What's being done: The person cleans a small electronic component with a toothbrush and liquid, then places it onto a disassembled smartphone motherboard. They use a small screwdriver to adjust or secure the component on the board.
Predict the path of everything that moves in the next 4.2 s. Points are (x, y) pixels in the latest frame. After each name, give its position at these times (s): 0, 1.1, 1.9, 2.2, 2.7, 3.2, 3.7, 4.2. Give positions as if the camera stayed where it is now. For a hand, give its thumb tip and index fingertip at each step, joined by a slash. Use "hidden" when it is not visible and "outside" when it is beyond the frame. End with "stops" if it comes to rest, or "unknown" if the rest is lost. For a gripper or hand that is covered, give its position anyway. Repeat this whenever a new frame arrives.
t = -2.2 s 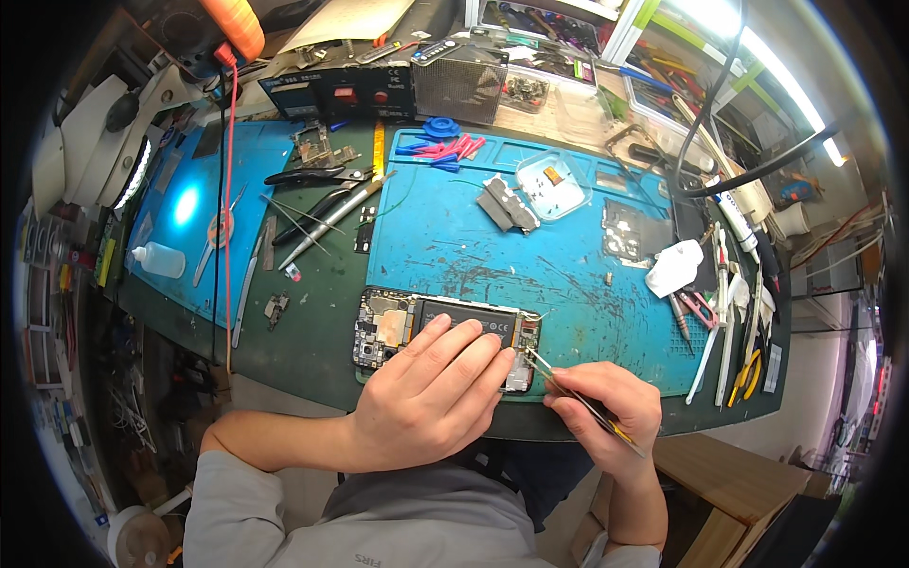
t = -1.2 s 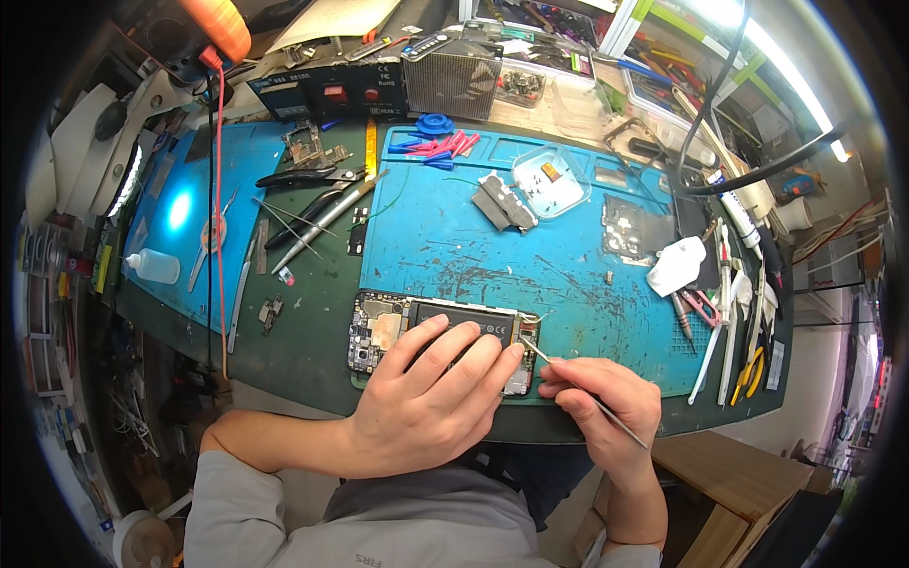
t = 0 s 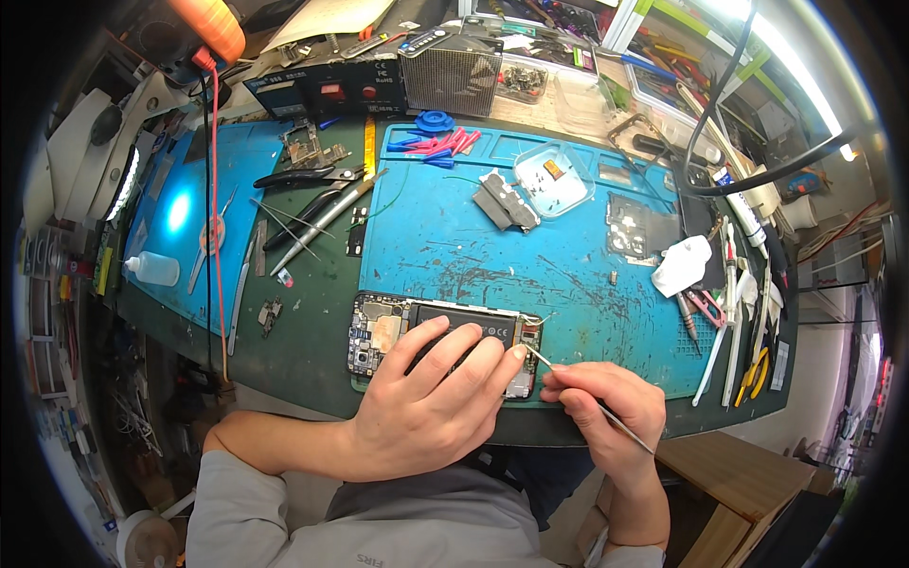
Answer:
metal tweezers with yellow label: (591, 398) (592, 398) (593, 392) (592, 390) (592, 392) (593, 396) (619, 352) (614, 364)
left hand: (481, 395)/(515, 351) (478, 394)/(514, 349) (475, 393)/(511, 350) (474, 392)/(512, 351) (474, 390)/(514, 350) (475, 394)/(509, 350) (495, 352)/(522, 274) (515, 397)/(519, 325)
right hand: (551, 396)/(553, 370) (552, 395)/(554, 369) (562, 387)/(552, 363) (555, 390)/(552, 362) (557, 387)/(552, 365) (566, 384)/(554, 367) (583, 340)/(583, 295) (578, 359)/(588, 323)

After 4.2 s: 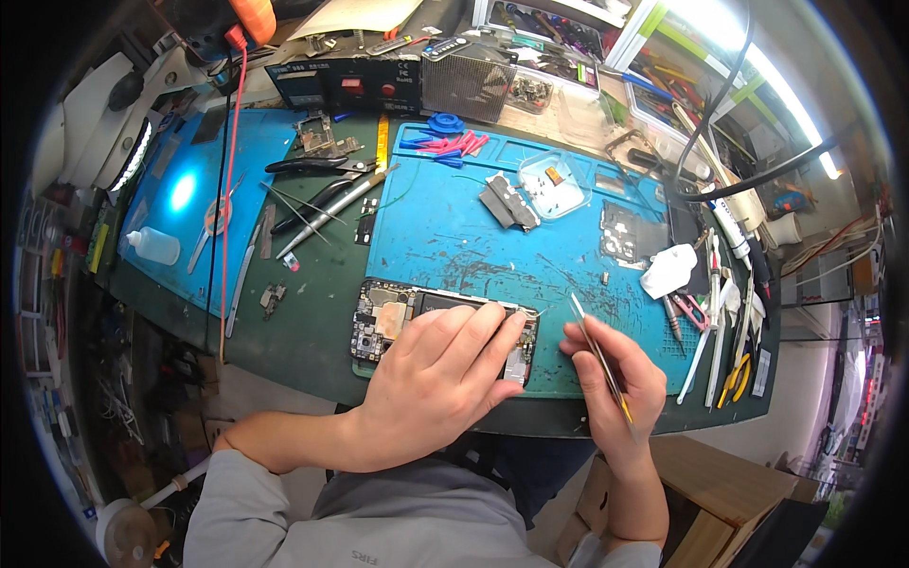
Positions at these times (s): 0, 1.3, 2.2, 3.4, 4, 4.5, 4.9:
metal tweezers with yellow label: (604, 359) (590, 376) (590, 376) (589, 373) (587, 376) (586, 375) (599, 371)
left hand: (508, 389)/(515, 318) (506, 390)/(517, 326) (498, 384)/(517, 329) (496, 379)/(512, 327) (498, 382)/(512, 328) (489, 373)/(511, 326) (487, 374)/(517, 326)
right hand: (570, 354)/(580, 320) (545, 370)/(550, 340) (542, 370)/(549, 340) (545, 366)/(549, 339) (543, 366)/(546, 341) (543, 365)/(545, 342) (553, 362)/(559, 337)

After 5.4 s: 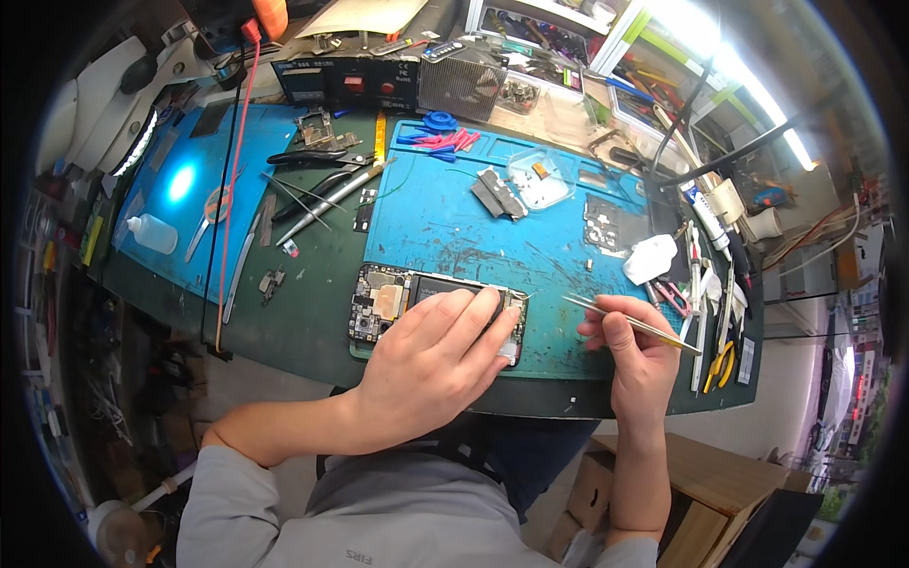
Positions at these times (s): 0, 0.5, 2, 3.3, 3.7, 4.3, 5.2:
metal tweezers with yellow label: (633, 324) (645, 338) (599, 382) (545, 427) (545, 428) (548, 426) (554, 424)
opened smartphone with exposed battery: (438, 314) (444, 308) (456, 306) stops
left hand: (488, 359)/(515, 310) (456, 362)/(490, 276) (430, 358)/(468, 344) (459, 393)/(483, 371) (455, 393)/(485, 375) (451, 391)/(486, 374) (448, 389)/(484, 375)
right hand: (603, 318)/(594, 298) (617, 327)/(604, 314) (558, 381)/(558, 364) (511, 406)/(515, 395) stops

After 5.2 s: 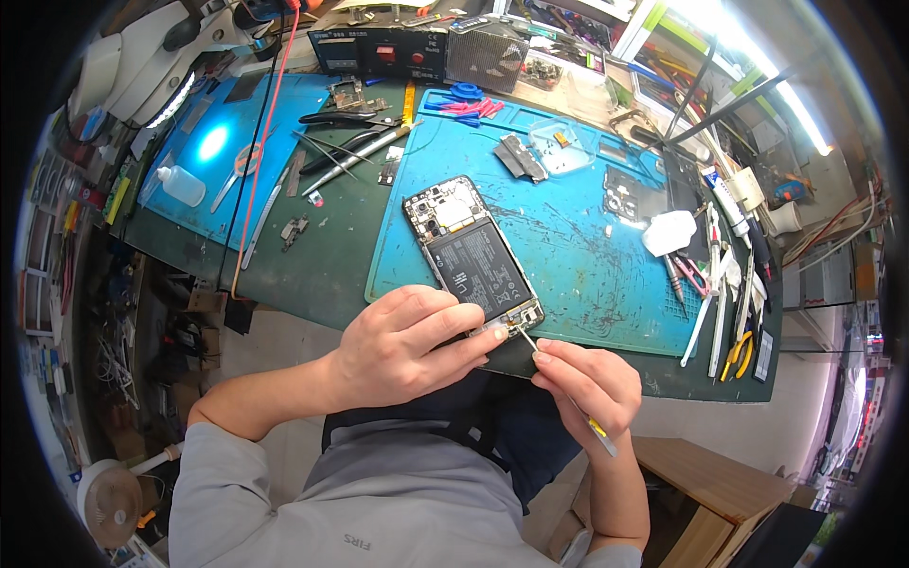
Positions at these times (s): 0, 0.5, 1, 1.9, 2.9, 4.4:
left hand: (461, 353)/(499, 336) (464, 354)/(507, 334) (464, 355)/(510, 333) (469, 353)/(515, 327) stops

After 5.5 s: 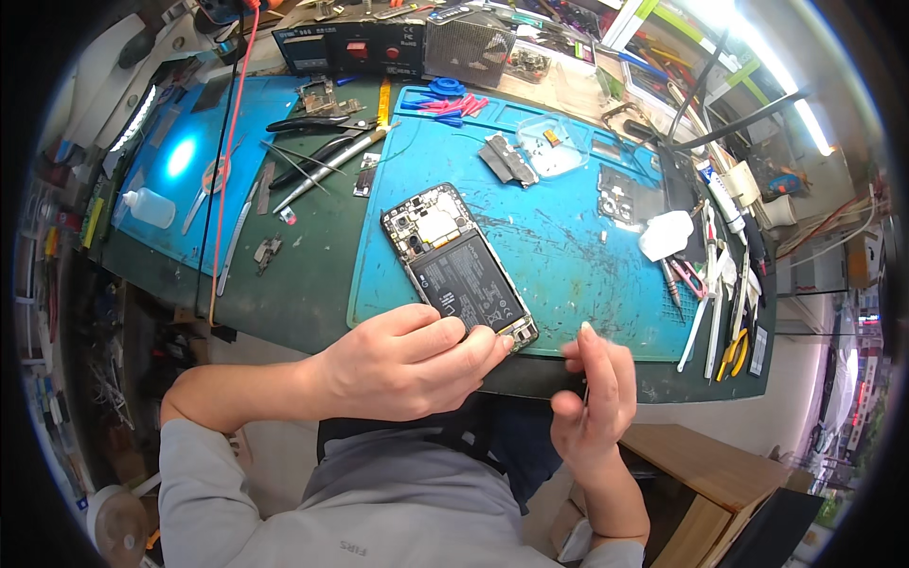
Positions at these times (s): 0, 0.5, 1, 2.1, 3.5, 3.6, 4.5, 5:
metal tweezers with yellow label: (585, 388) (573, 393) (568, 391) (547, 397) stops
left hand: (462, 366)/(508, 339) (474, 370)/(501, 318) (474, 339)/(503, 300) (464, 323)/(501, 300) (443, 370)/(509, 306) (444, 374)/(511, 303) (442, 378)/(511, 298) unknown
right hand: (545, 377)/(564, 335) (528, 392)/(547, 362) (530, 385)/(548, 362) (525, 376)/(532, 365) (519, 383)/(524, 374) (518, 385)/(526, 373) (519, 386)/(533, 369) (517, 390)/(533, 369)

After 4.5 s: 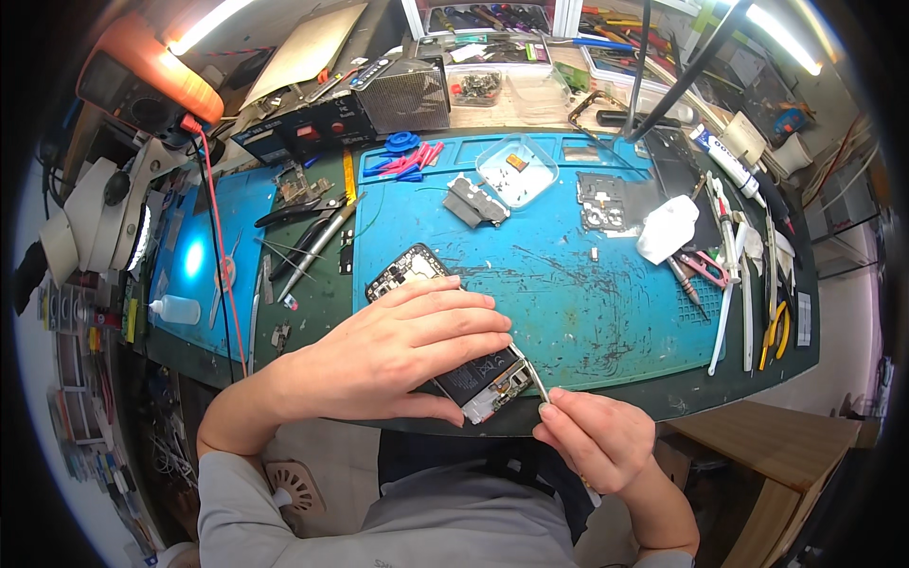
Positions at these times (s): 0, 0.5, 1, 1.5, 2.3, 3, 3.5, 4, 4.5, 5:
metal tweezers with yellow label: (565, 426) (563, 430) (559, 430) (547, 428) (554, 431) (596, 405) (592, 409) (593, 420) (600, 417) (575, 432)
opened smartphone with exposed battery: (447, 329) (447, 330) (447, 330) (445, 331) (446, 330) (446, 353) stops
right hand: (534, 423)/(543, 405) (531, 427)/(543, 406) (538, 417)/(538, 405) (546, 421)/(530, 408) (534, 421)/(541, 407) (554, 400)/(561, 372) (554, 396)/(553, 375) (569, 404)/(565, 391) (569, 403)/(565, 390) (551, 417)/(545, 408)

